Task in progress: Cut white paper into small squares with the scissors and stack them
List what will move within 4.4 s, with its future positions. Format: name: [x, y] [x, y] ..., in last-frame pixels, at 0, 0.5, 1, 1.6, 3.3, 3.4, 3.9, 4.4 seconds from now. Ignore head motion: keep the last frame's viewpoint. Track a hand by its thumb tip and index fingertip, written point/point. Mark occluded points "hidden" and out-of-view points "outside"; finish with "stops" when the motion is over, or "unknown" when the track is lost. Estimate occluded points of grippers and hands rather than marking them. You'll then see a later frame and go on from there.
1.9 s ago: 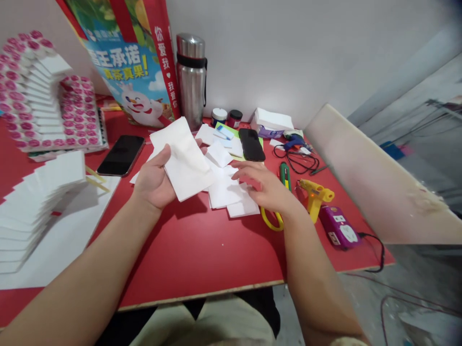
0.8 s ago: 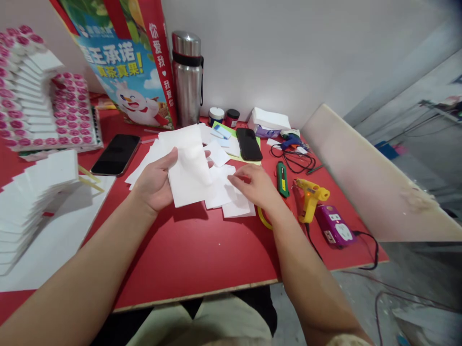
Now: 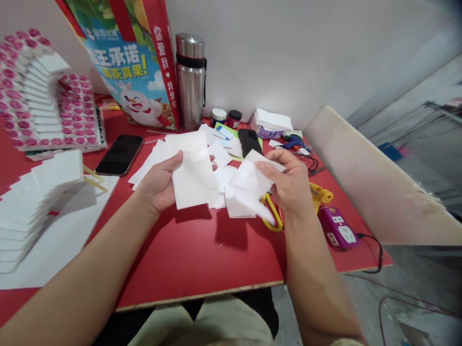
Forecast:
bundle of white paper sheets: [192, 170] [221, 223] [216, 197] [200, 182] hidden [212, 199] [219, 199] [217, 200]
white paper sheet: [250, 185] [214, 206] [212, 185] [210, 160] hidden [205, 194] [213, 199] [221, 198]
left hand: [186, 152]/[205, 152] [222, 182]/[238, 184] [212, 172]/[232, 179] [180, 153]/[207, 146] unknown
right hand: [256, 163]/[264, 163] [226, 175]/[231, 174] unknown

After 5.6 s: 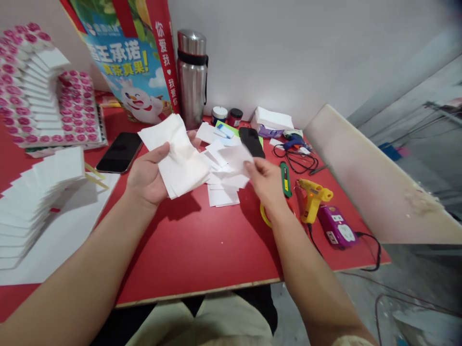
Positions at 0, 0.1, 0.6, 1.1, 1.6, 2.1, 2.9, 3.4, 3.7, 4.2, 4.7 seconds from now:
bundle of white paper sheets: [175, 157] [186, 166] [204, 180] [212, 197] [210, 188] [174, 155] [199, 176] [211, 192] [208, 190] [184, 164] [179, 160]
white paper sheet: [235, 165] [252, 160] [247, 164] [217, 195] [213, 190] hidden hidden hidden hidden hidden hidden
white paper sheet: hidden hidden hidden hidden hidden [227, 181] [247, 164] [216, 192] [211, 192] hidden hidden
left hand: [172, 144]/[187, 131] [185, 152]/[199, 145] [206, 164]/[219, 163] unknown
right hand: [245, 163]/[243, 166] [255, 158]/[254, 156] [256, 157]/[252, 161] [214, 182]/[207, 168] [224, 178]/[218, 164] [233, 191]/[225, 171] [256, 156]/[253, 159] [220, 175]/[213, 165] [204, 185]/[205, 171] [242, 179]/[239, 170] [228, 194]/[223, 191]

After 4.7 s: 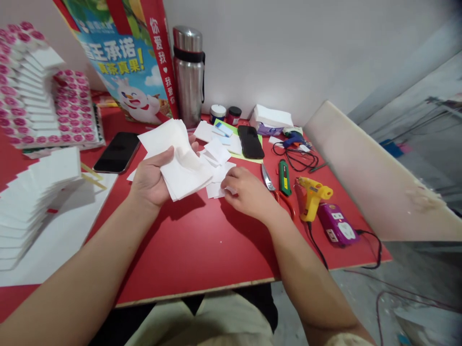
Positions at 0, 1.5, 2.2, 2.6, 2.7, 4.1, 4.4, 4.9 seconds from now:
bundle of white paper sheets: [177, 160] [210, 197] [170, 154] [178, 161] [181, 163] [218, 194] [167, 153] [171, 156]
white paper sheet: [219, 185] [219, 200] hidden hidden hidden hidden hidden hidden
white paper sheet: hidden hidden [223, 180] [223, 182] [223, 182] [220, 194] hidden hidden
left hand: [178, 148]/[187, 134] [211, 162]/[224, 180] [177, 151]/[178, 122] [186, 158]/[186, 132] [188, 159]/[189, 135] [220, 176]/[228, 174] [160, 138]/[180, 132] [162, 139]/[181, 135]
right hand: [227, 193]/[222, 190] [210, 177]/[216, 174] [247, 168]/[242, 155] [222, 188]/[229, 171] [224, 188]/[229, 174] [221, 173]/[222, 175] [237, 165]/[234, 169] [222, 155]/[224, 151]

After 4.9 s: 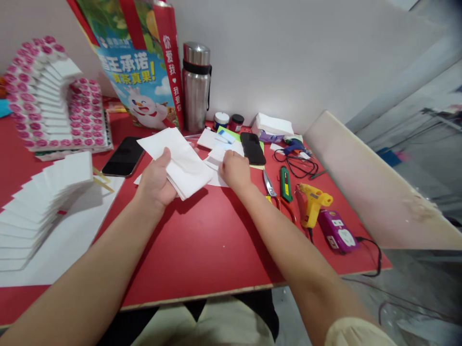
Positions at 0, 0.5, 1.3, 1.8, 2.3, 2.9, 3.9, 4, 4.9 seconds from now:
bundle of white paper sheets: [178, 161] [190, 171] [205, 190] [205, 187] [187, 166] [159, 150] [211, 188] stops
white paper sheet: [219, 155] [239, 159] [213, 168] [215, 176] [190, 163] hidden hidden hidden hidden
white paper sheet: [219, 180] [219, 180] [219, 180] [219, 180] [219, 180] [212, 169] [213, 185] [214, 186] hidden
left hand: [170, 146]/[187, 142] [184, 155]/[198, 153] [189, 158]/[208, 154] [191, 155]/[214, 159] [173, 150]/[195, 147] [135, 134]/[159, 123] [210, 168]/[223, 168] [212, 169]/[224, 169] [210, 165]/[219, 167]
right hand: [225, 162]/[228, 157] [254, 158]/[258, 158] [214, 178]/[219, 172] [209, 182]/[215, 174] [220, 171]/[222, 182] [224, 183]/[220, 181] [214, 181]/[219, 184] [213, 182]/[217, 182] [217, 177]/[216, 170]

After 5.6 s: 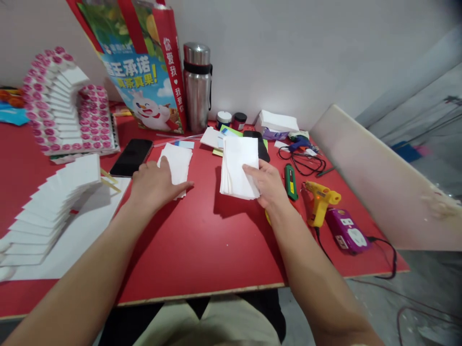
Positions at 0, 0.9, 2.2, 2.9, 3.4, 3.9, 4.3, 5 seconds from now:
bundle of white paper sheets: [240, 167] [251, 164] [208, 193] [246, 150] [221, 169] stops
stack of white paper sheets: [175, 166] [204, 197] [204, 197] [247, 154] [219, 173] stops
left hand: [192, 181]/[168, 161] [185, 217]/[180, 196] [195, 215]/[191, 198] [196, 199]/[192, 188] [192, 152]/[194, 145] [182, 158]/[188, 156] [262, 245]/[267, 236] [206, 189]/[213, 196]
right hand: [241, 166]/[244, 160] [254, 163]/[254, 159] [213, 187]/[226, 186] [249, 169]/[252, 159] [231, 181]/[228, 173] [234, 179]/[235, 178] [241, 174]/[239, 176] [254, 291]/[273, 257]

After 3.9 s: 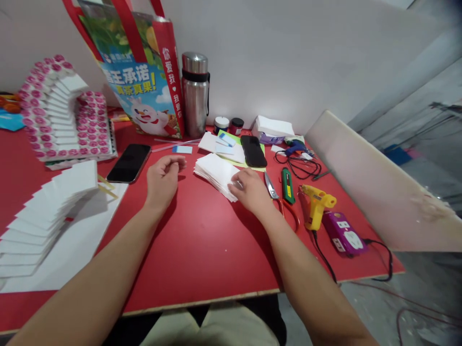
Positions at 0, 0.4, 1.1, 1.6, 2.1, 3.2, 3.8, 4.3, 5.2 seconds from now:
white paper sheet: hidden hidden hidden hidden hidden [218, 171] [227, 166] [225, 189] [233, 192]
left hand: [180, 163]/[186, 162] [260, 250]/[265, 241] [204, 195]/[211, 202] [199, 170]/[203, 164] [197, 180]/[202, 174] [196, 179]/[201, 173] [209, 172]/[197, 152] [214, 176]/[210, 178] [208, 180]/[215, 177]
right hand: [232, 183]/[232, 182] [238, 178]/[237, 181] [253, 297]/[271, 261] [263, 199]/[259, 198] [232, 180]/[232, 185] [234, 183]/[232, 187] [241, 179]/[240, 177] [227, 183]/[224, 175] [237, 178]/[232, 174]

